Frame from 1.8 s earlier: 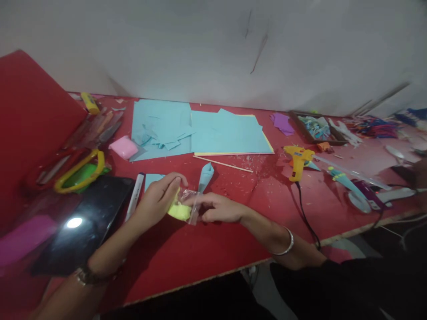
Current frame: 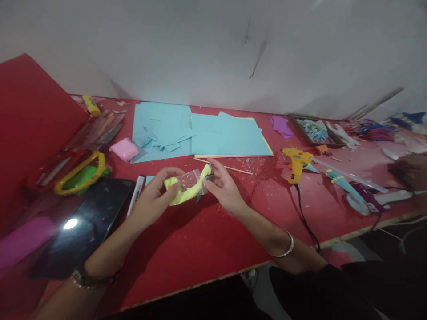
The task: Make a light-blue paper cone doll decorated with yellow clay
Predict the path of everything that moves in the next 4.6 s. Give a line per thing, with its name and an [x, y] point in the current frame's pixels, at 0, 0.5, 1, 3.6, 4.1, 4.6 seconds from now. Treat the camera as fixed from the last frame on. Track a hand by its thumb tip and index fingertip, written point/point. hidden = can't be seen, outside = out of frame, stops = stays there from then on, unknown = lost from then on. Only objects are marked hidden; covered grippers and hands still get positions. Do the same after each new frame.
plastic bag of yellow clay: [183, 188] [181, 188] [178, 185] [169, 181] stops
left hand: [181, 183]/[183, 175] [177, 181]/[180, 174] [172, 178]/[174, 173] [173, 214]/[169, 184] [168, 199]/[159, 172] unknown
right hand: [203, 182]/[204, 163] [212, 172]/[203, 167] [207, 177]/[208, 173] [154, 257]/[139, 206] [136, 278]/[135, 209] [129, 294]/[121, 226]

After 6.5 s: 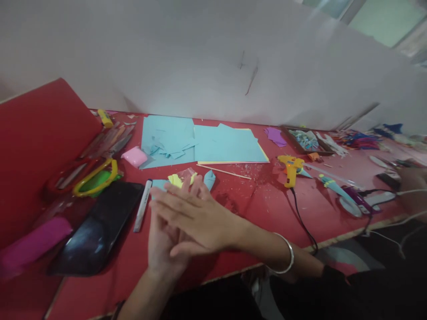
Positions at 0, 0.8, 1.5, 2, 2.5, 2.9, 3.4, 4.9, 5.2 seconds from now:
light-blue paper cone doll: [209, 181] [209, 181] [209, 181] [209, 181] [209, 181] [209, 181] [209, 181] [204, 180] [197, 183]
yellow clay ball: hidden [175, 225] [172, 214] [176, 213] [177, 220] [170, 220] [179, 219] [226, 168] [221, 166]
right hand: [163, 259]/[148, 206] [175, 271]/[153, 231] [173, 256]/[159, 204] [176, 256]/[168, 202] [179, 257]/[167, 209] [175, 255]/[162, 210] [179, 225]/[176, 215] [228, 166]/[226, 166] [225, 169]/[221, 163]

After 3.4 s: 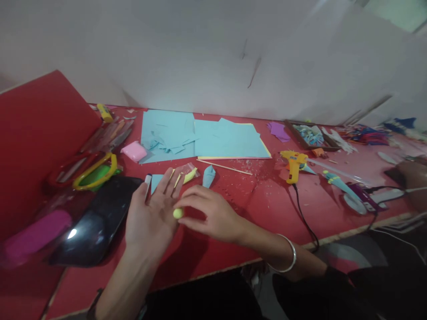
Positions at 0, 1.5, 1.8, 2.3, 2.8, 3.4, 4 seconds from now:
light-blue paper cone doll: [208, 178] [204, 175] [196, 178] stops
yellow clay ball: [177, 213] [226, 163] [221, 161] [216, 164] [214, 165] [210, 164] [209, 165]
left hand: [151, 184]/[173, 168] [193, 183]/[199, 175] [197, 185]/[196, 177] [199, 184]/[199, 177] [198, 184]/[199, 176] [197, 183]/[196, 172] [197, 183]/[196, 172]
right hand: [177, 220]/[174, 210] [228, 161]/[226, 161] [225, 164]/[221, 158] [220, 169]/[217, 160] [220, 174]/[214, 160] [215, 180]/[209, 158] [215, 183]/[208, 158]

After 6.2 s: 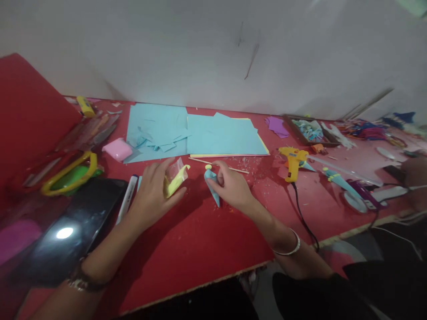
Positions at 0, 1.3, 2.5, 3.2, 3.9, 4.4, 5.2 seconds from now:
plastic bag of yellow clay: [175, 179] [185, 189] [165, 183] stops
light-blue paper cone doll: [212, 185] [212, 186] [212, 186] [213, 179] [199, 174] [196, 175] [194, 183]
left hand: [182, 184]/[176, 161] [187, 192]/[192, 173] [207, 194]/[206, 188] [215, 183]/[208, 160] [203, 176]/[201, 163] [197, 175]/[200, 188] [204, 187]/[202, 187]
right hand: [209, 180]/[211, 167] [216, 169]/[213, 170] [215, 169]/[218, 170] [220, 164]/[216, 164] stops

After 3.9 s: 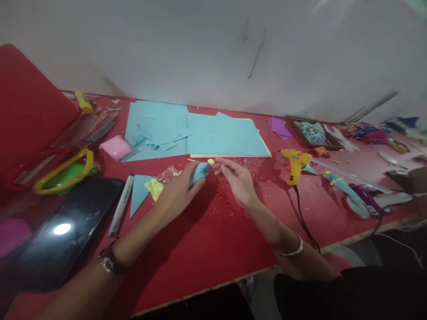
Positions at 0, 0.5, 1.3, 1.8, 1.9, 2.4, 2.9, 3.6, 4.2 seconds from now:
light-blue paper cone doll: [199, 175] [195, 177] [194, 184] [194, 185] [196, 186] [197, 187] stops
yellow clay ball: [211, 162] [204, 161] [201, 165] [197, 166] [200, 167] [201, 168] [197, 166] stops
left hand: [203, 177]/[201, 164] [197, 176]/[200, 190] [204, 189]/[202, 188] [205, 189]/[199, 194] [205, 190]/[199, 193] [206, 190]/[204, 189] [205, 188]/[207, 187] [210, 194]/[208, 186] [211, 194]/[210, 184]
right hand: [221, 166]/[215, 161] [216, 170]/[212, 164] [219, 168]/[214, 167] [213, 175]/[209, 172] [213, 176]/[208, 171] [208, 183]/[203, 181] [210, 181]/[204, 179] [207, 184]/[202, 184] [209, 184]/[205, 179]

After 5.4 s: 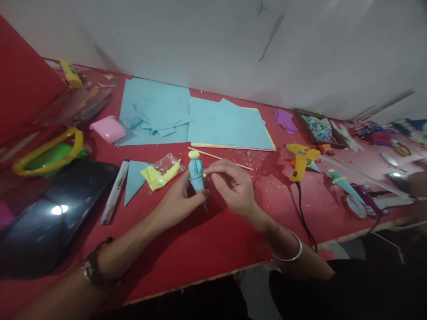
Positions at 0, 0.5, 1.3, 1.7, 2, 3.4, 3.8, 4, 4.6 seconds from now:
plastic bag of yellow clay: [161, 172] [161, 172] [161, 172] [161, 172] [161, 172] [168, 169] [165, 167] [168, 164] [188, 191]
light-blue paper cone doll: [197, 179] [197, 179] [195, 178] [195, 182] [195, 183] [196, 190] stops
yellow clay ball: [193, 155] [194, 155] [191, 154] [197, 158] [202, 165] stops
left hand: [209, 188]/[206, 182] [209, 190]/[206, 185] [208, 189]/[208, 179] [203, 195]/[199, 190] [197, 196]/[197, 183] [172, 175]/[168, 157] [168, 169]/[163, 159] [167, 168]/[168, 151] [190, 193]/[199, 166]
right hand: [212, 175]/[203, 176] [206, 178]/[204, 176] [212, 176]/[207, 173] [209, 176]/[214, 174] [212, 168]/[214, 172] [214, 163]/[212, 172] [210, 169]/[209, 177] [210, 170]/[206, 172] [198, 188]/[193, 184]

